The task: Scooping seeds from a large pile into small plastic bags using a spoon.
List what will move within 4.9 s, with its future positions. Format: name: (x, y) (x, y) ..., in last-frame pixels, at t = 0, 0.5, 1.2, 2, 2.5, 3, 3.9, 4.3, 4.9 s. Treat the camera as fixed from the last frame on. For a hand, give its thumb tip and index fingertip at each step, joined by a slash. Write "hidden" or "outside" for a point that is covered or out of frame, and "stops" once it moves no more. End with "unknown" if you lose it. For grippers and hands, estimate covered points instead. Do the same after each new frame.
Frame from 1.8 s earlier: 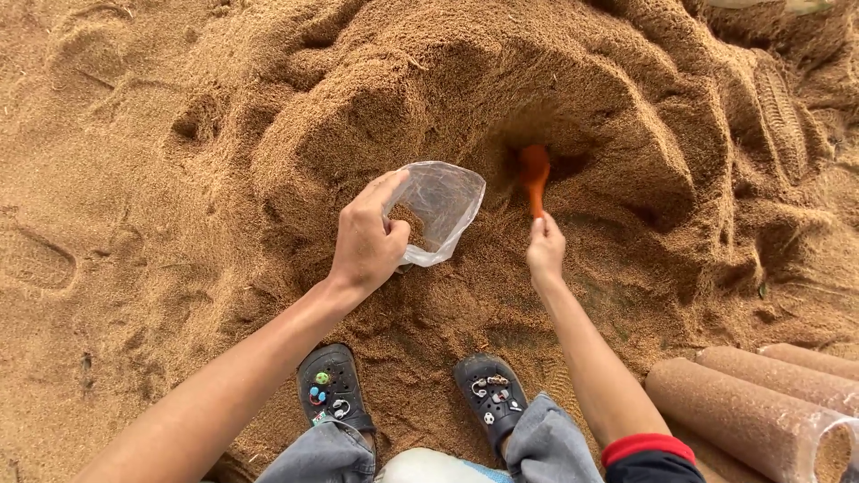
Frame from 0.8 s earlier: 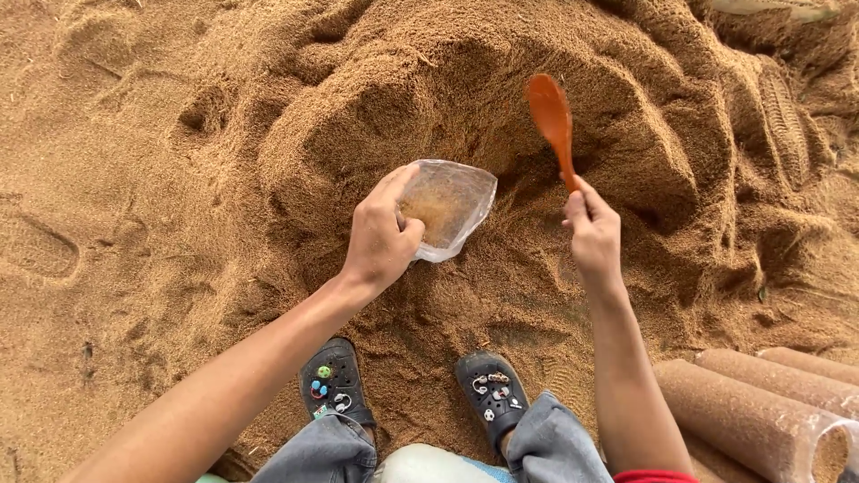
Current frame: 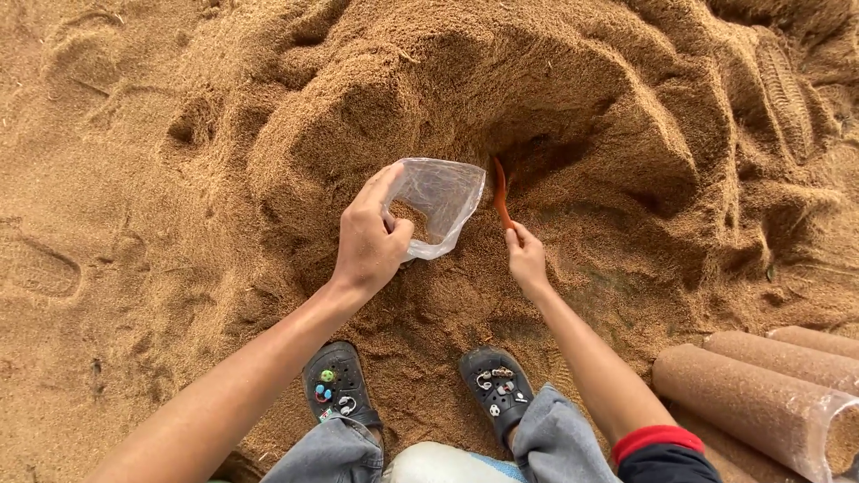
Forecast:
clear plastic bag: (435, 207) (441, 206) (436, 205) (432, 220) (417, 243) (408, 246) (404, 266) stops
orange plastic spoon: (501, 196) (523, 163) (530, 151) (512, 196) (477, 188) (522, 55) (391, 64) (404, 174) (474, 48)
left hand: (396, 229)/(400, 169) (404, 235)/(406, 170) (403, 238)/(400, 169) (411, 264)/(395, 185) (394, 295)/(373, 227) (359, 259)/(371, 241) (372, 290)/(392, 276) (371, 295)/(392, 286) (355, 291)/(384, 259)
right hand: (506, 232)/(499, 225) (557, 196)/(538, 206) (524, 201)/(527, 187) (541, 223)/(521, 227) (535, 247)/(525, 231) (546, 104)/(540, 87) (428, 99)/(427, 96) (414, 193)/(413, 183) (490, 102)/(481, 88)

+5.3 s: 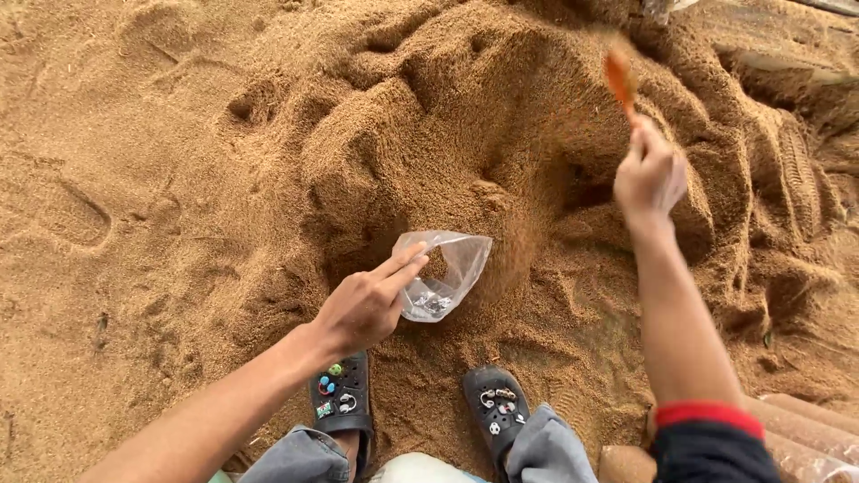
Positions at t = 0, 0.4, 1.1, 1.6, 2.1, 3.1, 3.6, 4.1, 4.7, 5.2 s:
orange plastic spoon: (623, 87) (541, 190) (557, 197) (662, 231) (561, 216) (613, 178) (543, 243) (554, 238) (569, 248) (511, 259)
left hand: (393, 288)/(425, 262) (396, 282)/(428, 258) (390, 292)/(427, 266) (394, 294)/(429, 271) (397, 290)/(427, 267) (403, 268)/(416, 242) (405, 271)/(419, 244) (404, 271)/(423, 248) (393, 253)/(419, 237) (394, 247)/(422, 228)
right hand: (645, 129)/(630, 125) (541, 213)/(526, 198) (563, 222)/(560, 204) (661, 243)/(665, 235) (595, 252)/(579, 240) (601, 219)/(605, 202) (578, 257)/(559, 248) (568, 276)/(560, 260) (594, 277)/(583, 272) (560, 292)/(542, 285)

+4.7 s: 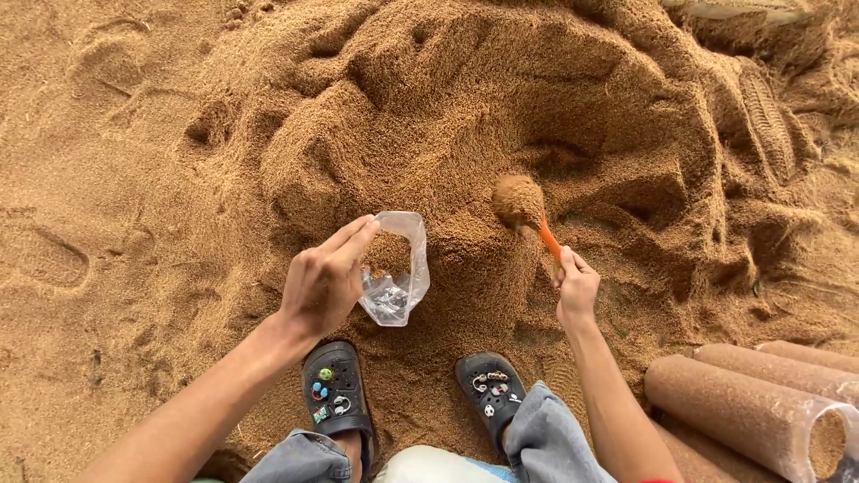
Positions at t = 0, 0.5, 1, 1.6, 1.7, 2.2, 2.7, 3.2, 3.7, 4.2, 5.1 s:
clear plastic bag: (393, 267) (389, 268) (386, 268) (388, 270) (389, 269) (393, 277) (384, 271) (385, 273) (377, 277) (377, 278) (376, 260)
orange plastic spoon: (540, 224) (471, 242) (517, 197) (542, 243) (534, 238) (444, 249) (526, 199) (536, 234) (468, 252) (453, 269) (533, 306)
left hand: (351, 251)/(375, 232) (349, 245)/(374, 223) (347, 245)/(370, 223) (387, 272)/(378, 238) (390, 271)/(378, 237) (413, 291)/(371, 223) (391, 275)/(373, 234) (381, 247)/(350, 278) (351, 280)/(337, 271) (373, 306)/(360, 288) (388, 299)/(367, 277)
right hand: (567, 250)/(556, 246) (521, 268)/(504, 263) (549, 250)/(538, 240) (562, 274)/(547, 270) (558, 267)/(543, 266) (494, 275)/(481, 276) (551, 249)/(540, 240) (557, 266)/(541, 266) (519, 275)/(506, 285) (551, 315)/(524, 282) (534, 345)/(529, 335)

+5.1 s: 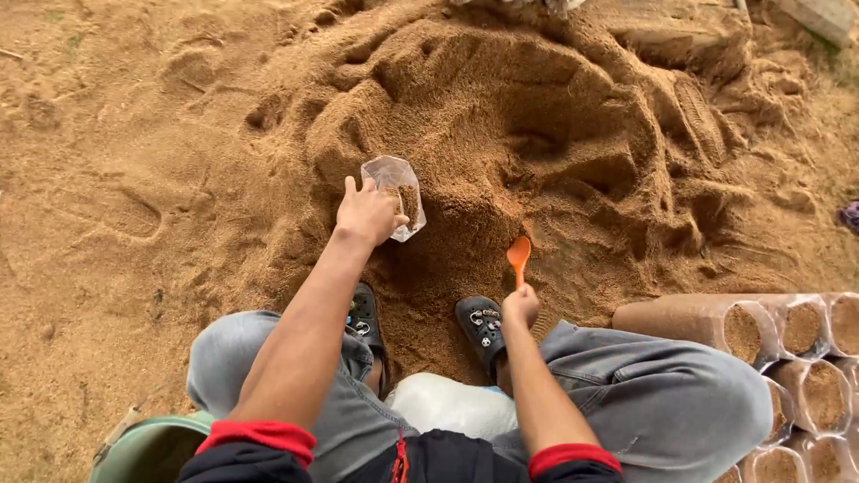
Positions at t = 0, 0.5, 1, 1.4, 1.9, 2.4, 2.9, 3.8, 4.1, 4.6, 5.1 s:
clear plastic bag: (397, 196) (405, 206) (394, 205) (413, 216) (400, 239) (404, 246) (409, 241) (410, 237) stops
orange plastic spoon: (518, 260) (495, 251) (493, 232) (471, 233) (433, 222) (491, 272) (485, 254) (491, 199) (512, 269) (481, 247) (466, 194)
left hand: (405, 223)/(390, 212) (404, 207)/(395, 196) (373, 224)/(363, 222) (388, 249)/(383, 252) (396, 277)/(392, 290) (381, 282)/(384, 296) (376, 264)/(382, 261) (393, 274)/(381, 223) (397, 271)/(385, 219) (399, 267)/(391, 220) (400, 264)/(391, 224)
right hand: (519, 291)/(516, 286) (517, 276)/(510, 283) (515, 245)/(505, 257) (503, 245)/(495, 257) (479, 256)/(472, 249) (503, 299)/(494, 295) (505, 278)/(499, 282) (514, 249)/(513, 240) (508, 299)/(509, 291) (501, 268)/(496, 273) (509, 236)/(504, 229)

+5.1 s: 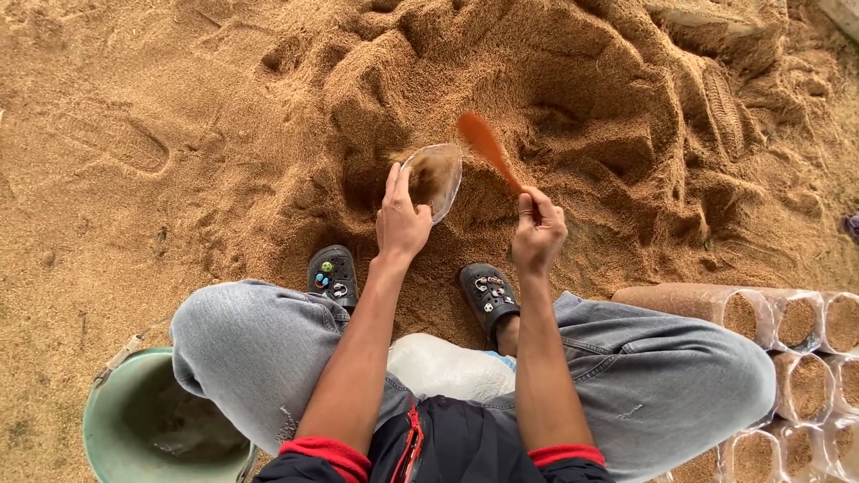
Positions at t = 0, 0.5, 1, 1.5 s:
orange plastic spoon: (490, 150) (486, 226) (482, 223) (493, 158)
right hand: (529, 197)/(524, 190) (487, 253)/(487, 244) (505, 244)/(497, 247) (528, 195)/(517, 198)

